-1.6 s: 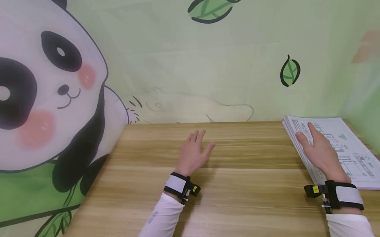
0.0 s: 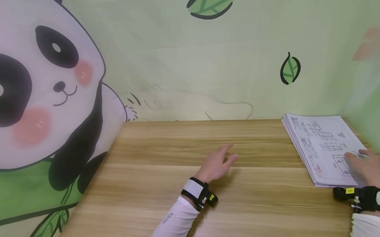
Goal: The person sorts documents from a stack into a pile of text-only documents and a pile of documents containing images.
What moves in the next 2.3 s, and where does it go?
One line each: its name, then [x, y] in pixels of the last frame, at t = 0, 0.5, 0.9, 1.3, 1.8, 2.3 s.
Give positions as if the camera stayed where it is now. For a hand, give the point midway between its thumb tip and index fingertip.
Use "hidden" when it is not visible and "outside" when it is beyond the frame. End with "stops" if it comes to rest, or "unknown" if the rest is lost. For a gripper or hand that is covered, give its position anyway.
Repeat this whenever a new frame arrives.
technical drawing sheet: [330, 147] [323, 147] [314, 146] [292, 147] [282, 142] [262, 128]
left hand: [229, 147] [249, 156] [265, 157] [271, 156] [254, 152] [233, 143]
right hand: [344, 150] [337, 149] [332, 148] [316, 145] [299, 137] [276, 130]

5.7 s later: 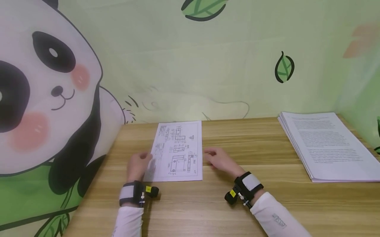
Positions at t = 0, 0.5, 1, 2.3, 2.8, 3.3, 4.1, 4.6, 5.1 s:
text-only sheet: [325, 144] [325, 144] [325, 144] [324, 144] [323, 144] [318, 145] [295, 144] [287, 138] [263, 125]
left hand: [151, 151] [160, 141] [180, 139] [238, 146] [245, 153] [256, 159] [275, 157] [261, 153] [238, 144]
right hand: [201, 150] [227, 140] [267, 129] [331, 139] [342, 147] [334, 145] [319, 139] [306, 130] [277, 129]

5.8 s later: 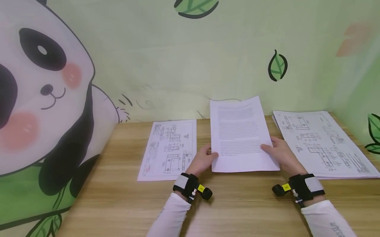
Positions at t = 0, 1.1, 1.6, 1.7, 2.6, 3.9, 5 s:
text-only sheet: [240, 136] [235, 146] stops
technical drawing sheet: [321, 143] [321, 143] [321, 143] [321, 143] [313, 142] [310, 142] [286, 141]
left hand: [214, 147] [207, 152] [205, 151] [205, 150] [223, 143] [271, 161] [261, 155]
right hand: [255, 138] [252, 144] [255, 143] [257, 142] [316, 134] [324, 143] [298, 138]

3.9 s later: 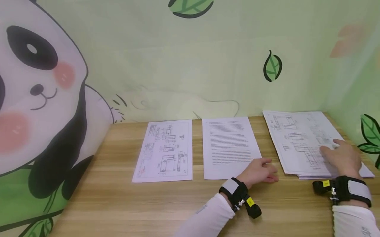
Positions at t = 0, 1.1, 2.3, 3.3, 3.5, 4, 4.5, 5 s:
technical drawing sheet: [304, 142] [281, 141] [240, 119] [180, 137] [172, 140] [167, 148] stops
left hand: [266, 161] [256, 154] [211, 139] [155, 143] [148, 145] [144, 152] [143, 153] [142, 145]
right hand: [318, 142] [292, 138] [252, 128] [199, 140] [192, 144] [186, 150] [186, 150] [193, 147]

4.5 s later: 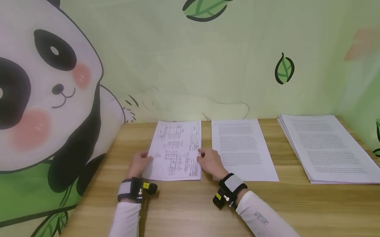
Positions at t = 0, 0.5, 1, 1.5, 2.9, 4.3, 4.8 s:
text-only sheet: [325, 147] [325, 147] [325, 147] [325, 147] [323, 146] [295, 141] [275, 129]
left hand: [153, 152] [152, 144] [172, 135] [204, 137] [279, 162] [268, 155] [246, 146]
right hand: [195, 150] [203, 148] [231, 139] [269, 132] [332, 147] [305, 138] [286, 134]

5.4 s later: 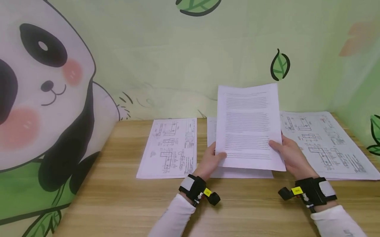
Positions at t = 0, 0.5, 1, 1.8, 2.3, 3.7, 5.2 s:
text-only sheet: [249, 127] [238, 139] [236, 145] stops
technical drawing sheet: [321, 144] [321, 144] [321, 144] [321, 144] [321, 144] [316, 143] [299, 143]
left hand: [221, 145] [210, 152] [209, 154] [204, 151] [208, 146] [262, 156] [273, 154]
right hand: [261, 133] [254, 141] [253, 144] [258, 141] [276, 130] [329, 143] [318, 138]

